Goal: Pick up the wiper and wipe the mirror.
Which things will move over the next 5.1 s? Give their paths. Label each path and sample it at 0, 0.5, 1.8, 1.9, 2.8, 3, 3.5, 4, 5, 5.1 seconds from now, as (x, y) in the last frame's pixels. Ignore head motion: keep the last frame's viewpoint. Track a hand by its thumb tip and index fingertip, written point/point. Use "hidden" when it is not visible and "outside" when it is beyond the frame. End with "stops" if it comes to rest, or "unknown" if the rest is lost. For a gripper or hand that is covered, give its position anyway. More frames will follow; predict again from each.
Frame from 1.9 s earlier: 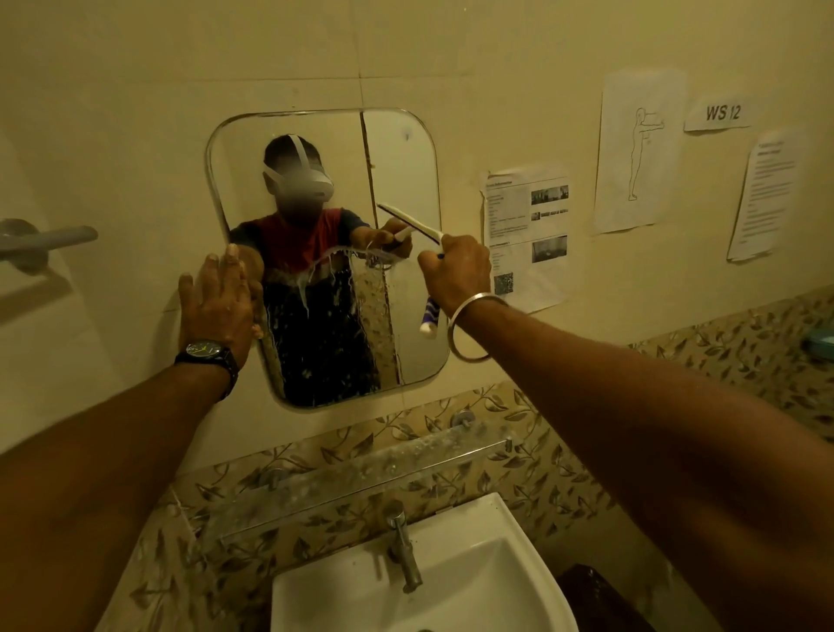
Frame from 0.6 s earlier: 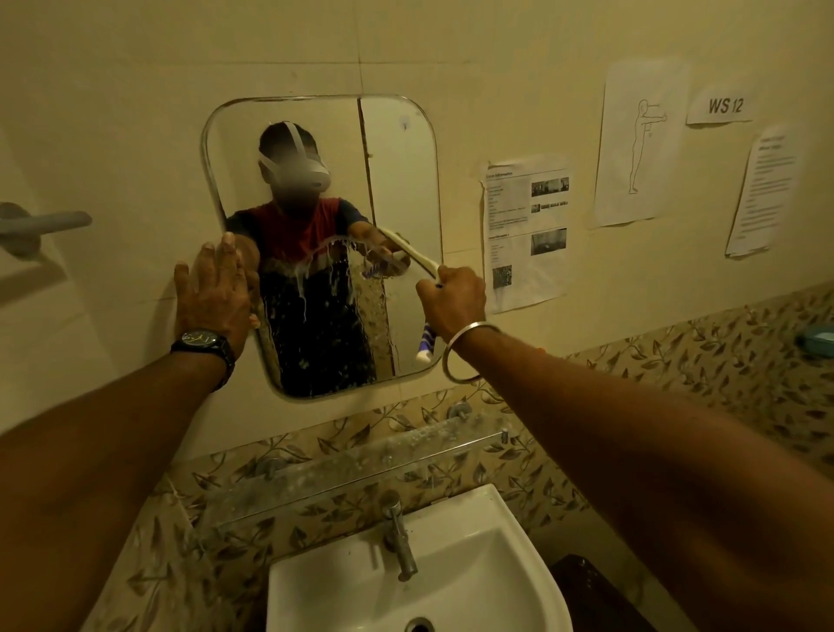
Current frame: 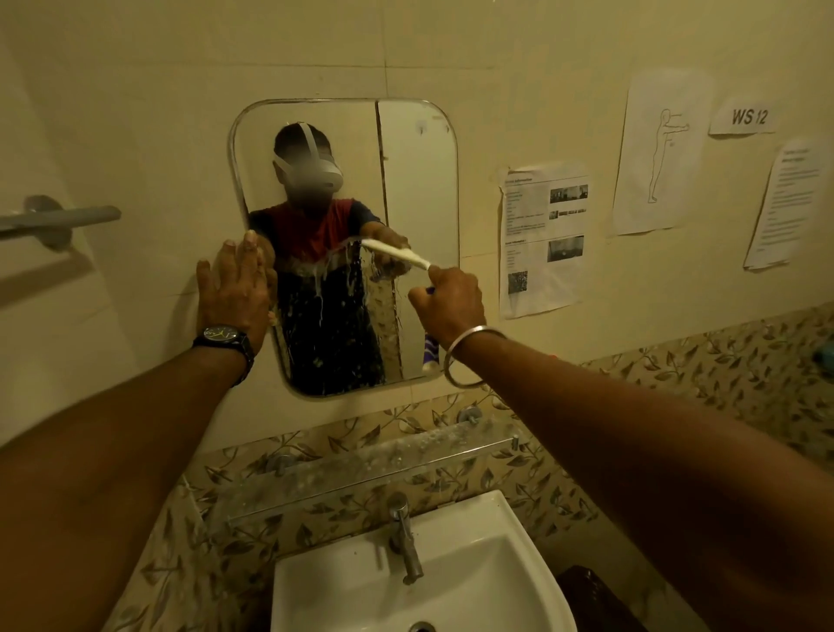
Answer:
white wiper with blue rubber strip: (420, 263) (401, 244) (345, 241) (332, 223) (316, 285) (285, 244) (287, 279) (291, 294) (341, 312) (334, 291)
left hand: (265, 318)/(251, 254) (256, 306)/(253, 254) (269, 324)/(255, 252) (269, 325)/(253, 251) (223, 296)/(252, 250) (222, 294)/(253, 251) (224, 292)/(254, 250) (227, 294)/(253, 250) (223, 297)/(255, 250) (222, 298)/(253, 250)
right hand: (419, 287)/(424, 283) (403, 276)/(397, 266) (365, 285)/(355, 257) (349, 269)/(343, 241) (332, 308)/(326, 291) (292, 282)/(287, 268) (300, 305)/(299, 289) (302, 320)/(301, 307) (355, 335)/(346, 309) (347, 320)/(338, 292)

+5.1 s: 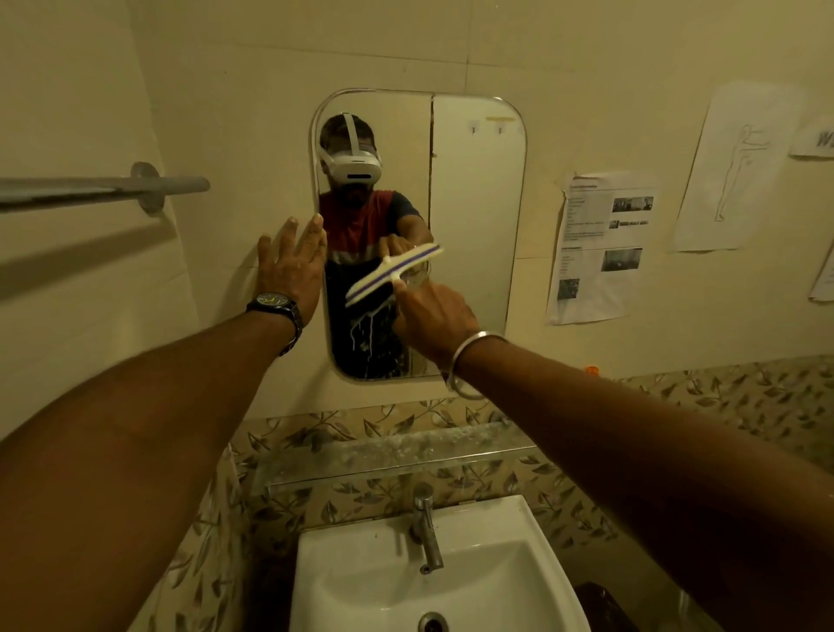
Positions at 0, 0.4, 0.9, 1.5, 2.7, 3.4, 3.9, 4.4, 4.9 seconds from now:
white wiper with blue rubber strip: (395, 278) (412, 293) (436, 290) (451, 279) (506, 249) (513, 256) (512, 272) (512, 278) (511, 291)
left hand: (286, 274)/(318, 232) (293, 278)/(317, 234) (298, 274)/(320, 235) (302, 275)/(320, 232) (303, 281)/(317, 236) stops
right hand: (405, 308)/(398, 279) (422, 322)/(416, 296) (444, 320)/(438, 294) (452, 307)/(449, 284) (501, 265)/(505, 271) (509, 272)/(510, 279) (501, 285)/(504, 284) (506, 297)/(508, 290) (505, 307)/(510, 296)

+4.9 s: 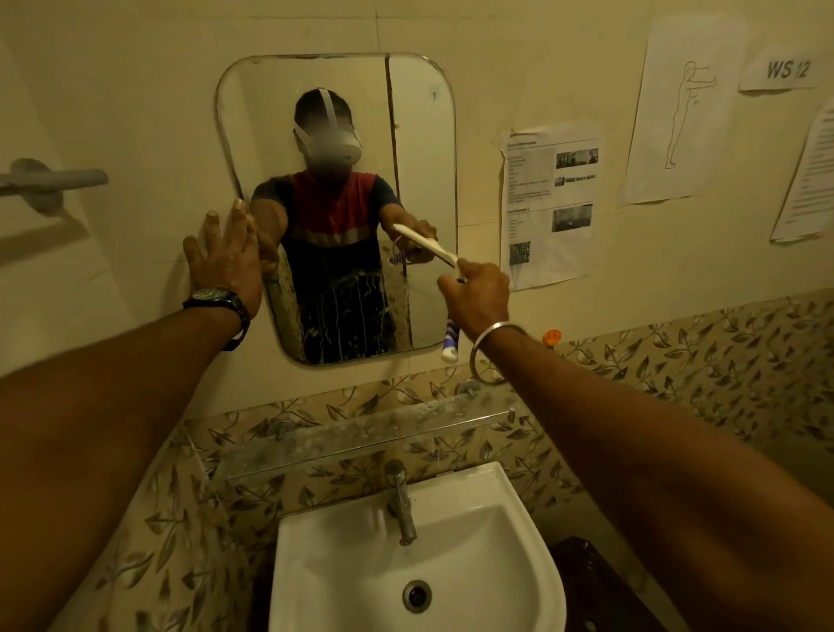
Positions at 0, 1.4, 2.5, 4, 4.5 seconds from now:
white wiper with blue rubber strip: (451, 261) (427, 290) (374, 278) (299, 287) (280, 295)
right hand: (445, 278)/(452, 266) (418, 311)/(422, 300) (373, 312)/(375, 294) (307, 316)/(308, 294) (288, 321)/(289, 301)

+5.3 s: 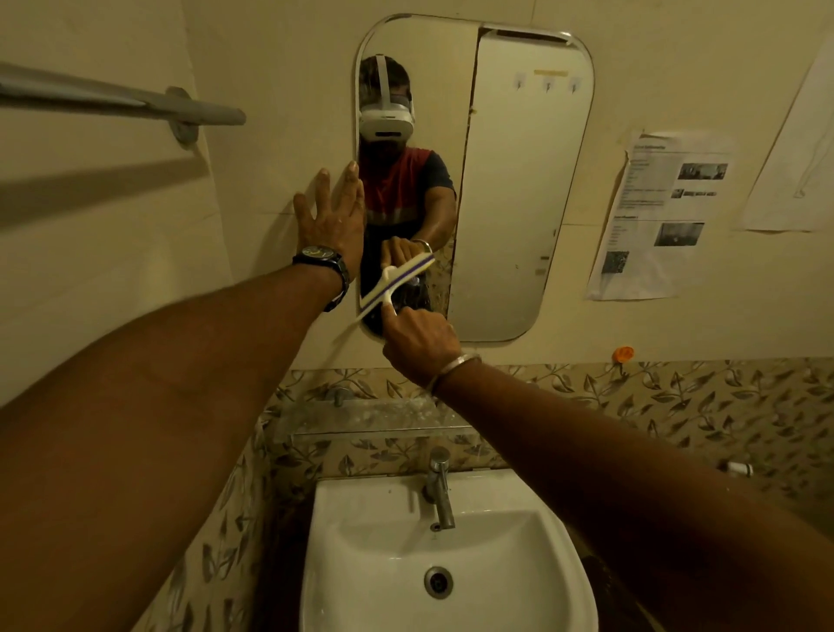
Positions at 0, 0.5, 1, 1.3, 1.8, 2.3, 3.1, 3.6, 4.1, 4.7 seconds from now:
white wiper with blue rubber strip: (388, 295) (393, 294) (412, 295) (435, 260) (452, 267) (470, 267) (484, 291) (505, 293) (520, 303) (533, 304)
left hand: (342, 235)/(355, 180) (342, 233)/(356, 181) (345, 237)/(356, 182) (344, 232)/(357, 182) (344, 236)/(355, 183) (343, 242)/(353, 186) (346, 265)/(353, 189) (347, 264)/(352, 190) (346, 264)/(353, 189) (346, 253)/(354, 190)
right hand: (393, 326)/(393, 305) (394, 323)/(394, 305) (413, 329)/(413, 296) (433, 294)/(437, 255) (449, 300)/(452, 272) (463, 296)/(465, 281) (478, 320)/(479, 307) (497, 321)/(499, 309) (508, 326)/(515, 312) (525, 326)/(536, 310)

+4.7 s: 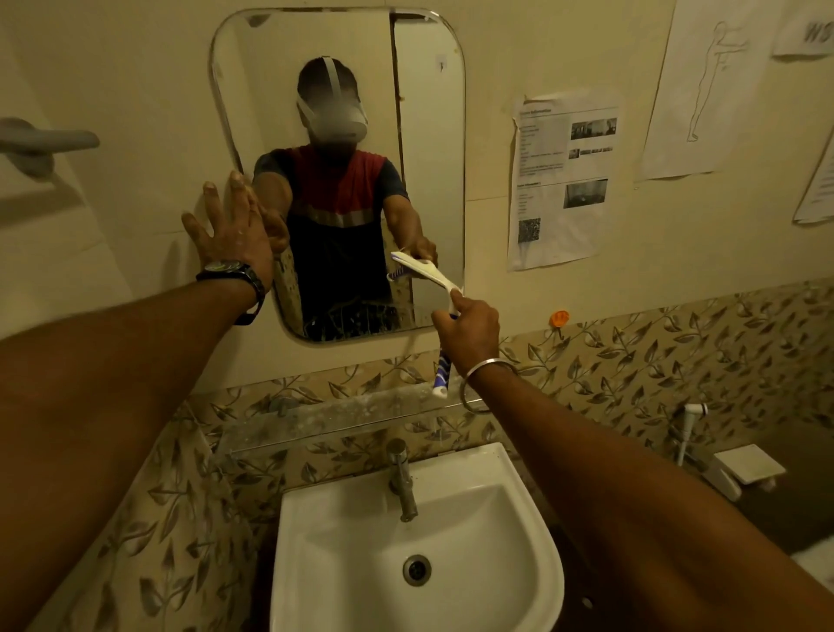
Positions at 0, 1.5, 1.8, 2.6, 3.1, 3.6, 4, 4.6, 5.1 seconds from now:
white wiper with blue rubber strip: (447, 284) (418, 297) (402, 300) (365, 313) (347, 316) (328, 322) (298, 312) (307, 332) (341, 332)
right hand: (441, 307)/(453, 290) (407, 328)/(417, 300) (394, 331)/(400, 309) (362, 347)/(368, 313) (352, 351)/(352, 320) (340, 354)/(334, 322) (309, 345)/(307, 317) (318, 364)/(316, 341) (352, 363)/(347, 336)

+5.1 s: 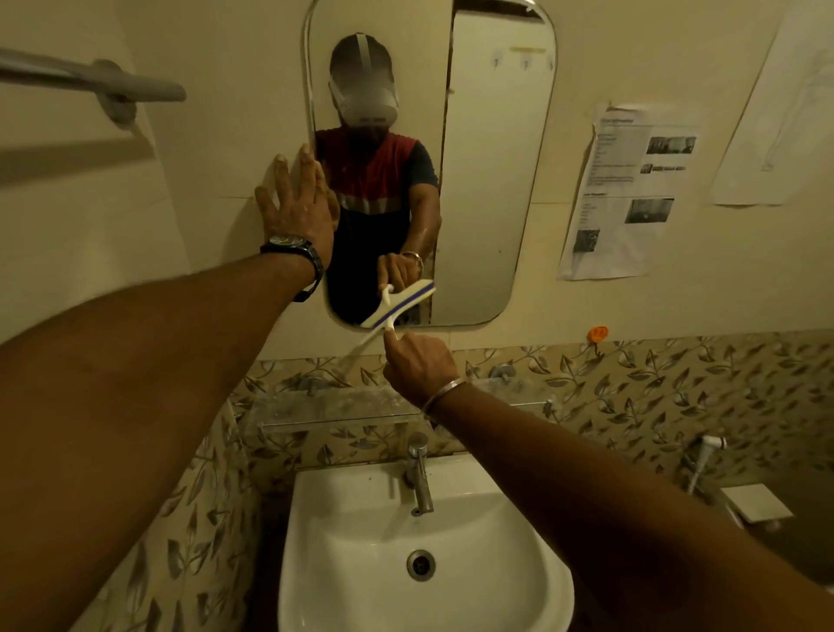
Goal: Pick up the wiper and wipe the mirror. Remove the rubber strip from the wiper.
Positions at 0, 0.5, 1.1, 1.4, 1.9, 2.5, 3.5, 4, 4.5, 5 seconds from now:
white wiper with blue rubber strip: (390, 321) (419, 330) (438, 333) (447, 332) (461, 345) (437, 348) (434, 341) (457, 304) (485, 290) (464, 303)
left hand: (312, 230)/(313, 166) (305, 221)/(312, 168) (310, 231)/(311, 168) (317, 231)/(310, 168) (322, 236)/(310, 169) (322, 250)/(317, 249) (409, 294)/(414, 300) (430, 323)/(440, 330) (427, 349)/(416, 371) (418, 319)/(404, 353)
right hand: (398, 353)/(394, 326) (416, 363)/(419, 333) (438, 363)/(439, 334) (448, 362)/(450, 332) (458, 371)/(460, 359) (473, 366)/(455, 350) (482, 352)/(473, 337) (499, 316)/(495, 303) (526, 311)/(523, 302) (507, 315)/(500, 313)

